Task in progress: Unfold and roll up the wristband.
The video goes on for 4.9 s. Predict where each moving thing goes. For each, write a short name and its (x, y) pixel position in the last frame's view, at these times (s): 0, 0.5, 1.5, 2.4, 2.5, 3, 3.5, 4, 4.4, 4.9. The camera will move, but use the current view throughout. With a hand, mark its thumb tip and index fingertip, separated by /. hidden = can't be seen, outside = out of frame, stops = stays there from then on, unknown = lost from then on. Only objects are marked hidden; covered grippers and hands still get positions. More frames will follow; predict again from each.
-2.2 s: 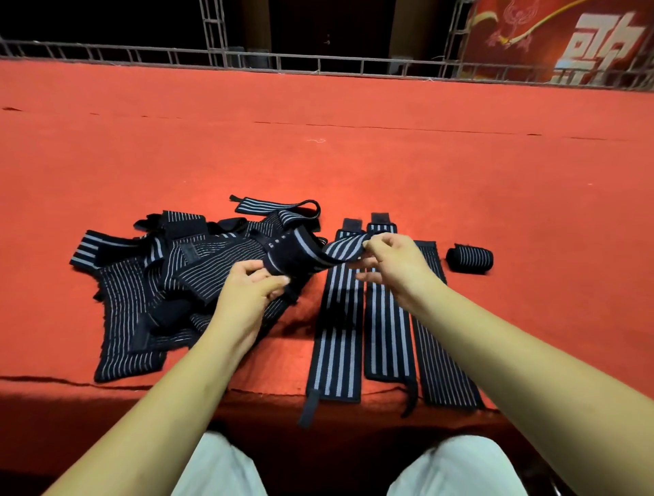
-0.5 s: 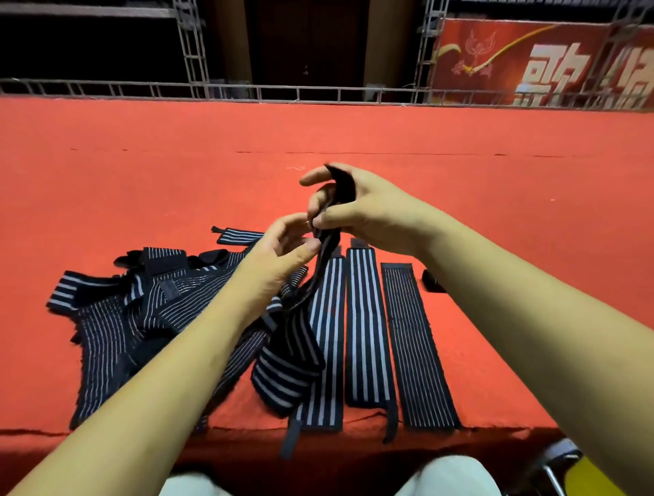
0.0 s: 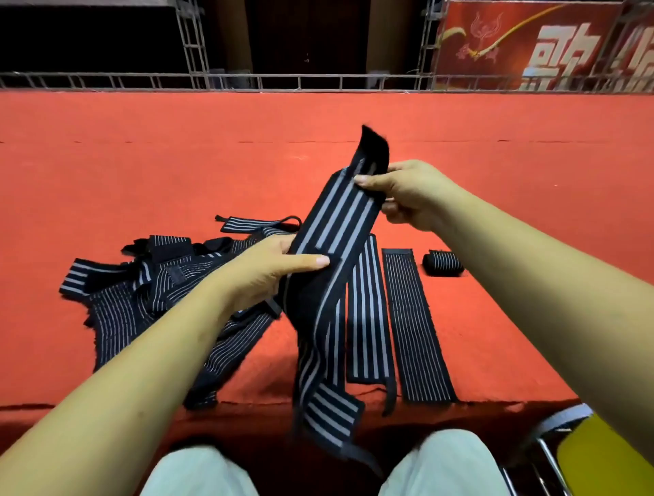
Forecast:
black wristband with wide grey stripes: (319, 281) (355, 267) (350, 294) (333, 295) (332, 299) (332, 308) (332, 307) (325, 294) (328, 333) (331, 335)
black wristband with wide grey stripes: (335, 343) (335, 343) (335, 343) (335, 343) (335, 343) (335, 343) (335, 343) (335, 343) (313, 329) (320, 333)
left hand: (330, 267)/(336, 254) (331, 322)/(344, 310) (313, 360)/(304, 359) (333, 338)/(325, 324) (335, 333)/(324, 322) (326, 321)/(319, 307) (327, 321)/(320, 307) (302, 313)/(301, 299) (300, 279)/(321, 292) (310, 298)/(326, 293)
right hand: (355, 184)/(361, 184) (395, 182)/(399, 178) (384, 202)/(385, 197) (347, 218)/(347, 217) (344, 222)/(346, 220) (335, 235)/(341, 236) (329, 233)/(333, 234) (330, 228)/(333, 229) (337, 310)/(336, 310) (350, 298)/(338, 320)

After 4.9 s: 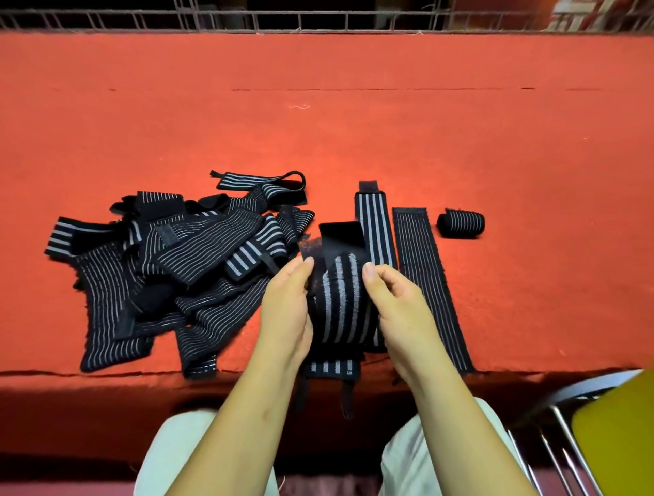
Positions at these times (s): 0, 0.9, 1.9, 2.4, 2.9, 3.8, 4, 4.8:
black wristband with wide grey stripes: (340, 302) (330, 308) (345, 304) (359, 276) (345, 280) (345, 262) (341, 262) (337, 252)
black wristband with wide grey stripes: (329, 302) (327, 312) (339, 309) (354, 281) (342, 283) (342, 267) (339, 268) (335, 257)
left hand: (316, 261)/(334, 255) (322, 240)/(341, 243) (332, 261)/(352, 257) (362, 277)/(365, 254) (346, 248)/(353, 234) (342, 197)/(346, 198) (330, 211)/(328, 198) (329, 199)/(330, 201)
right hand: (363, 261)/(348, 285) (337, 276)/(359, 294) (378, 259)/(361, 246) (371, 246)/(373, 209) (363, 267)/(355, 243) (352, 214)/(356, 204) (346, 201)/(348, 198) (341, 220)/(346, 205)

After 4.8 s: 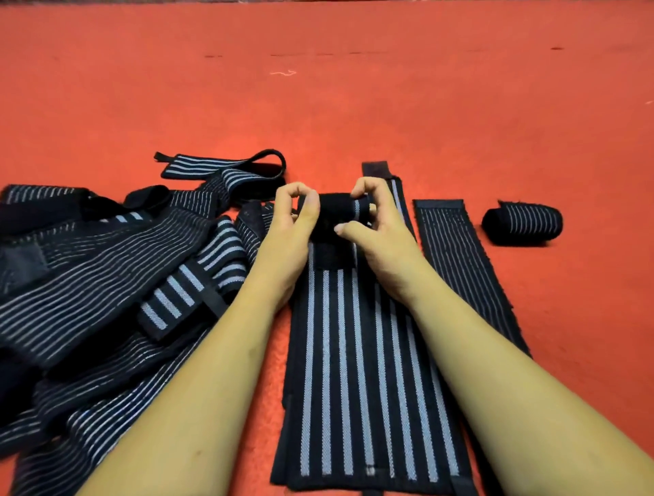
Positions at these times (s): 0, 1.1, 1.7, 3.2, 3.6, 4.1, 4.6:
black wristband with wide grey stripes: (332, 281) (333, 246) (334, 226) (343, 216) (411, 209) (548, 257) (532, 265)
black wristband with wide grey stripes: (330, 281) (331, 246) (334, 226) (343, 216) (411, 209) (548, 257) (532, 265)
left hand: (316, 192)/(318, 194) (314, 189)/(312, 199) (318, 230)/(311, 170) (335, 216)/(317, 191) (409, 219)/(389, 194) (556, 267)/(524, 242) (410, 237)/(414, 231)
right hand: (338, 226)/(347, 201) (340, 231)/(343, 193) (338, 189)/(339, 180) (349, 219)/(356, 182) (434, 211)/(441, 192) (592, 253)/(601, 248) (536, 222)/(535, 200)

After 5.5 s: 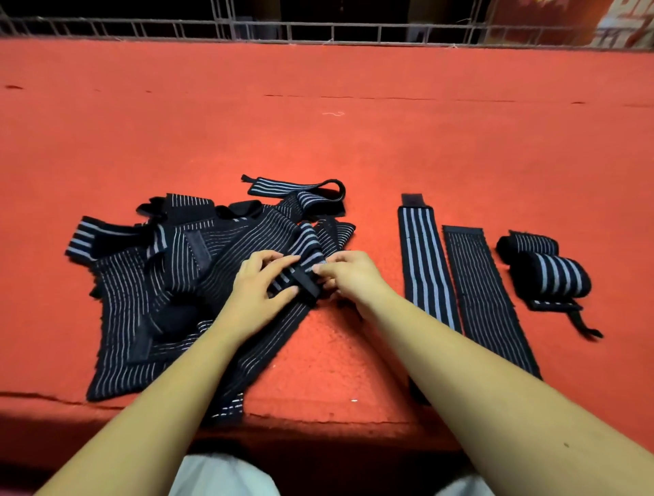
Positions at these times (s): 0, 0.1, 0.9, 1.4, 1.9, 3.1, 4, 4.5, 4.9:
black wristband with wide grey stripes: (304, 256) (308, 249) (380, 258) (377, 271) (384, 270) (397, 336) (407, 337) (436, 353) (398, 332)
left hand: (299, 290)/(299, 259) (295, 283)/(295, 256) (361, 245)/(359, 240) (365, 227)/(361, 213) (318, 244)/(307, 258) (384, 232)/(399, 232) (411, 238)/(419, 261) (485, 289)/(480, 242) (461, 243)/(407, 244)
right hand: (315, 271)/(323, 273) (324, 260)/(330, 257) (416, 225)/(433, 227) (403, 258)/(412, 253) (452, 251)/(456, 245) (425, 212)/(407, 228) (439, 204)/(439, 206) (444, 220)/(456, 188) (454, 232)/(462, 219)

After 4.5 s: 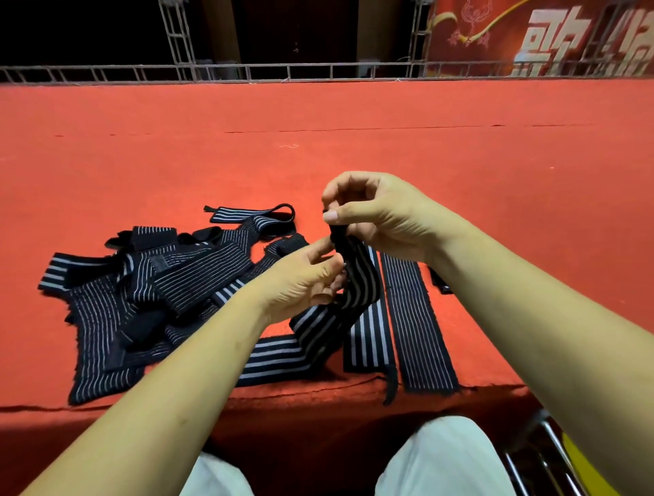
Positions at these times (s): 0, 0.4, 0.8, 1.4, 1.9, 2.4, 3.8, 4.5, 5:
black wristband with wide grey stripes: (332, 312) (315, 306) (312, 303) (353, 266) (353, 266) (355, 270) (348, 293) (344, 303) (351, 300)
black wristband with wide grey stripes: (369, 322) (369, 322) (369, 322) (369, 322) (369, 322) (369, 322) hidden (331, 294) (344, 291)
left hand: (348, 262)/(363, 237) (343, 237)/(324, 245) (332, 220)/(322, 246) (341, 322)/(355, 304) (331, 328)/(341, 315) (360, 325)/(351, 306) (326, 380)/(297, 348) (346, 287)/(320, 275) (361, 270)/(359, 265)
right hand: (327, 223)/(329, 202) (342, 231)/(346, 222) (341, 238)/(359, 238) (409, 176)/(408, 169) (407, 174)/(410, 158) (407, 185)/(409, 172) (400, 214)/(393, 201) (375, 239)/(377, 237) (371, 234)/(372, 232)

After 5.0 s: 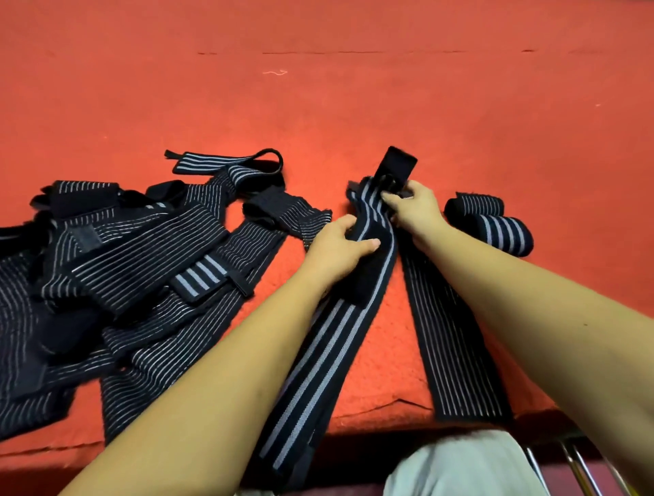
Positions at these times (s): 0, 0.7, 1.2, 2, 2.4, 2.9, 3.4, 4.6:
black wristband with wide grey stripes: (358, 281) (345, 266) (331, 294) (339, 293) (340, 302) (331, 316) (334, 299) (330, 294)
black wristband with wide grey stripes: (356, 286) (340, 314) hidden (340, 435) hidden hidden hidden hidden
left hand: (374, 246)/(370, 239) (335, 162)/(334, 147) (244, 83)/(286, 101) (277, 126)/(292, 114) (285, 79)/(298, 102) (283, 50)/(316, 74) (310, 130)/(336, 72) (315, 114)/(348, 127)
right hand: (384, 194)/(386, 191) (362, 101)/(366, 107) (322, 116)/(335, 122) (339, 126)/(346, 145) (323, 143)/(338, 162) (308, 168)/(315, 176) (364, 117)/(338, 86) (359, 173)/(349, 136)

